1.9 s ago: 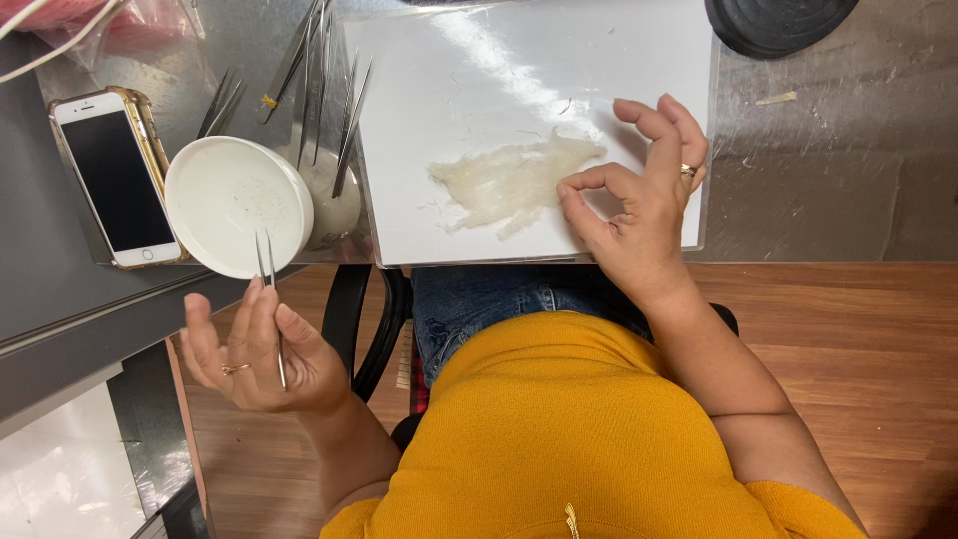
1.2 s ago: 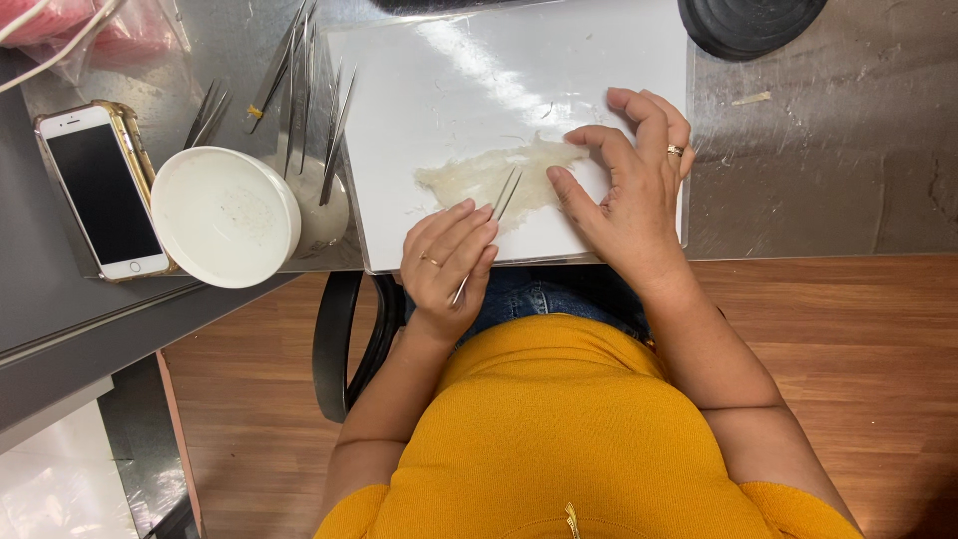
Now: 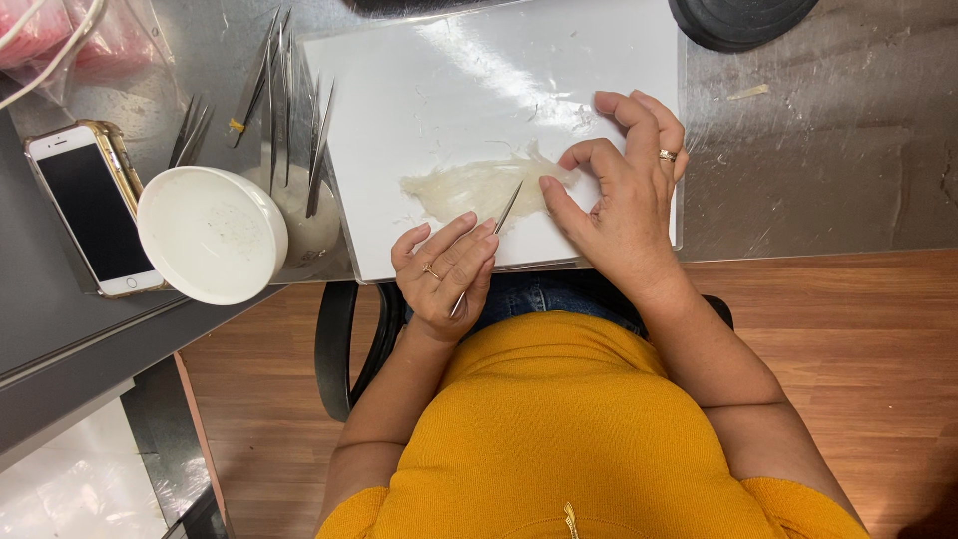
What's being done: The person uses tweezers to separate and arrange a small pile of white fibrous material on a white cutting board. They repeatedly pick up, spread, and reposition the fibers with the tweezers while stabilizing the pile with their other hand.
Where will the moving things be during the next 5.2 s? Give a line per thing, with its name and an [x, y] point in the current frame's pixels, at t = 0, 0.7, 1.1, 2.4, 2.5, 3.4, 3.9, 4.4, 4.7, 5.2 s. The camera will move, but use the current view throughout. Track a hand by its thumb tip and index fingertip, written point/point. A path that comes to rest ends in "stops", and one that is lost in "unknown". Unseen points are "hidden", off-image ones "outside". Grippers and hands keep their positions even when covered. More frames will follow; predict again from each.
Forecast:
metal tweezers: [488, 247] [490, 244] [484, 247] [506, 266] [518, 262] [522, 251] stops
left hand: [485, 253]/[495, 242] [485, 251]/[496, 239] [476, 254]/[490, 244] [507, 279]/[512, 262] [516, 273]/[524, 258] [521, 258]/[530, 248] stops
right hand: [547, 179]/[567, 174] [547, 181]/[568, 177] [548, 181]/[570, 177] [576, 177]/[581, 180] stops

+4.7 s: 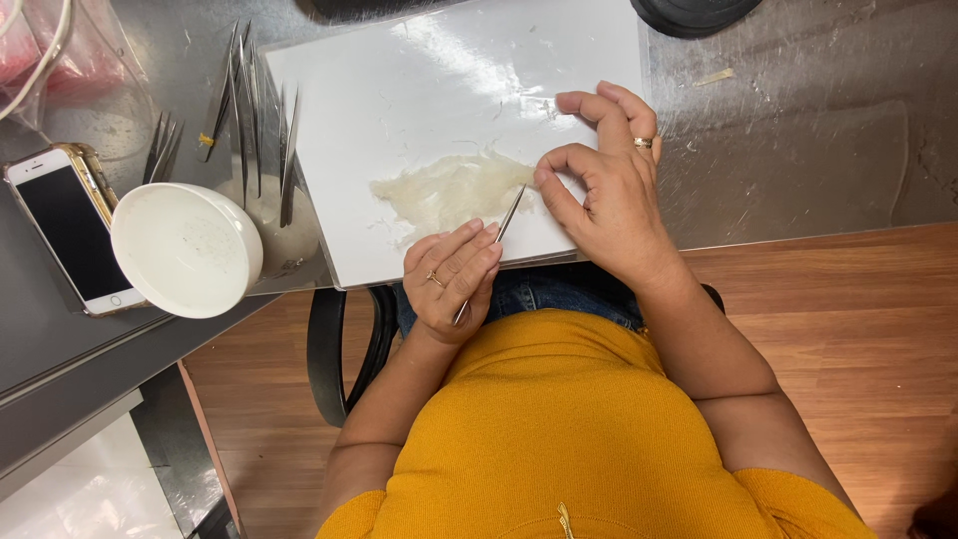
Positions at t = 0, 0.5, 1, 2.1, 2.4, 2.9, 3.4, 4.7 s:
metal tweezers: [491, 252] [489, 251] [488, 255] [242, 343] [324, 358] [490, 252] stops
left hand: [491, 260]/[500, 251] [488, 258]/[497, 249] [483, 263]/[496, 252] [241, 344]/[241, 332] [332, 342]/[328, 328] [489, 260]/[495, 244] [491, 253]/[498, 243] [492, 253]/[503, 241]

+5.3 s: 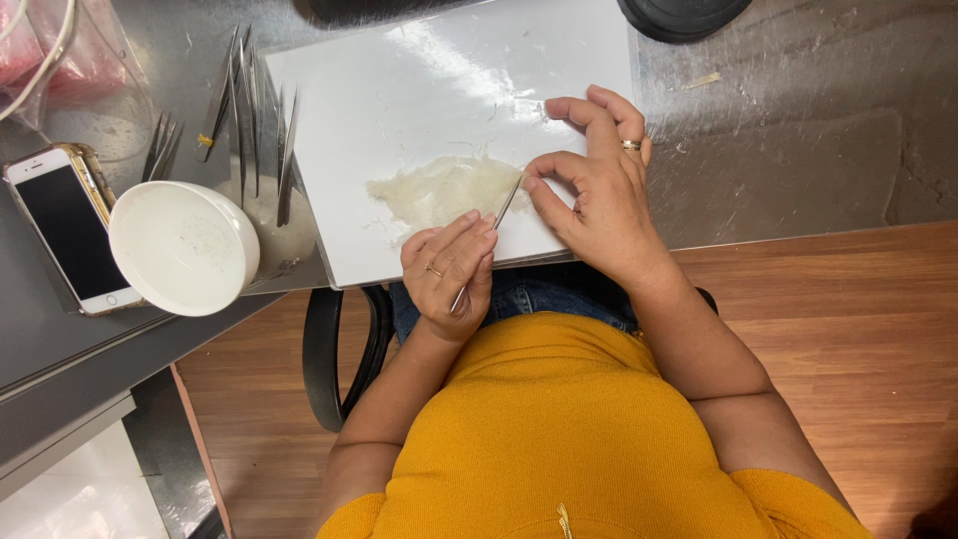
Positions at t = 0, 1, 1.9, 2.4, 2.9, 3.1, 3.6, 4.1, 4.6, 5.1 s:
metal tweezers: [488, 243] [237, 342] [457, 244] [434, 254] [212, 330] [219, 344] [306, 298] [330, 277] stops
left hand: [484, 248]/[494, 239] [231, 338]/[233, 328] [454, 247]/[464, 233] [432, 256]/[444, 243] [212, 320]/[208, 312] [215, 344]/[216, 330] [313, 305]/[314, 288] [339, 283]/[337, 268] [343, 282]/[344, 265] [328, 284]/[338, 266]
right hand: [526, 179]/[532, 186] [510, 194]/[531, 183] [513, 183]/[528, 178] [513, 185]/[528, 176] [535, 171]/[526, 152] [512, 180]/[514, 142] [401, 226]/[394, 166] [372, 200]/[381, 194] [373, 199]/[382, 192] [356, 201]/[352, 205]

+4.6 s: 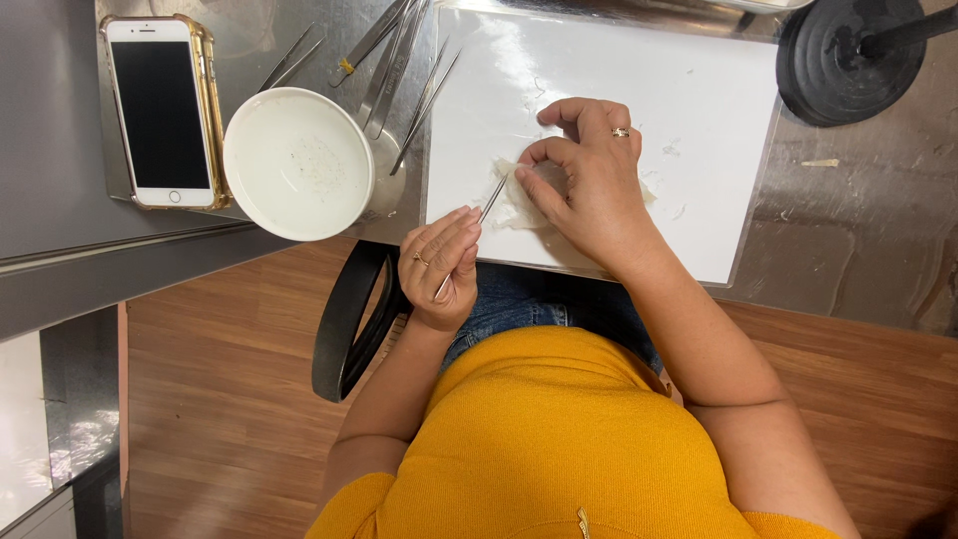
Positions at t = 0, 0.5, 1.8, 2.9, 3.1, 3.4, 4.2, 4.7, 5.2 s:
metal tweezers: [472, 235] [469, 233] [489, 195] [535, 164] [536, 121] [554, 145] [456, 235] [463, 243] [496, 279]
clump of white fibrous material: [539, 192] [539, 192] [558, 190] [560, 177] [562, 136] [582, 150] [562, 181] stops
left hand: [478, 246]/[482, 230] [462, 244]/[475, 229] [521, 215]/[509, 160] [526, 198]/[533, 163] [526, 160]/[527, 128] [551, 166]/[550, 146] [464, 228]/[497, 206] [447, 247]/[477, 234] [510, 283]/[508, 270]
right hand: [521, 175]/[530, 171] [513, 172]/[512, 174] [599, 228]/[623, 162] [608, 189]/[617, 178] [623, 155]/[626, 144] [631, 171]/[631, 146] [629, 194]/[632, 146] [577, 240]/[571, 209] [562, 244]/[559, 222]

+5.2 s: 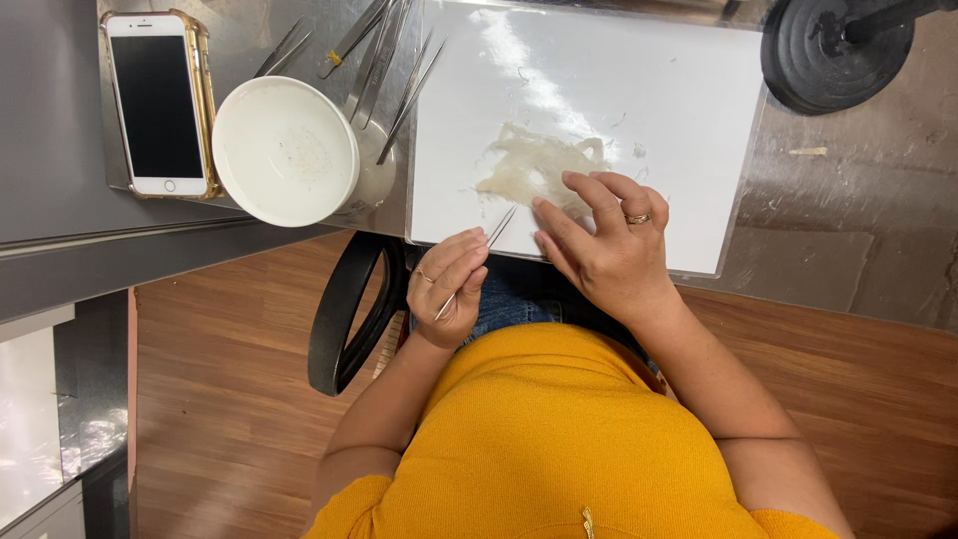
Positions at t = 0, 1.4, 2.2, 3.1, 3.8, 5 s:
metal tweezers: [476, 262] [486, 255] [488, 253] [464, 257] [306, 276] [522, 249]
left hand: [490, 267]/[488, 253] [496, 259]/[497, 247] [497, 257]/[498, 246] [465, 256]/[472, 247] [320, 281]/[306, 261] [528, 260]/[534, 244]
right hand: [541, 227]/[537, 204] [545, 224]/[542, 203] [545, 223]/[543, 202] [526, 202]/[539, 204] [583, 198]/[597, 201] [576, 209]/[574, 200]

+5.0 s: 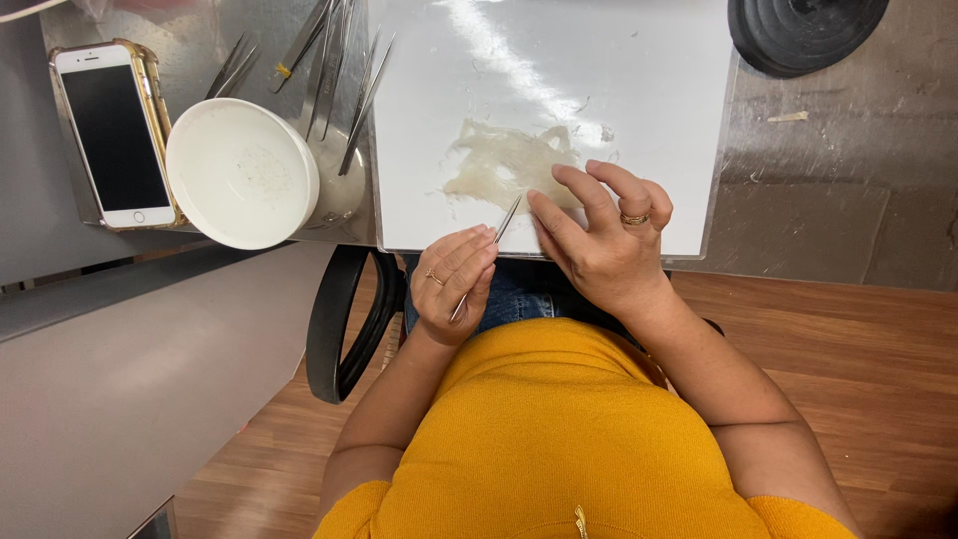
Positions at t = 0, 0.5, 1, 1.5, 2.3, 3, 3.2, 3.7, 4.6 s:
metal tweezers: [488, 255] [489, 253] [490, 253] [491, 252] [492, 253] [264, 284] [328, 296] [493, 265] [494, 263]
left hand: [496, 265]/[500, 248] [497, 261]/[502, 247] [500, 260]/[504, 246] [498, 263]/[504, 247] [497, 263]/[503, 247] [271, 282]/[267, 267] [330, 303]/[325, 285] [501, 271]/[506, 256] [498, 270]/[506, 255]

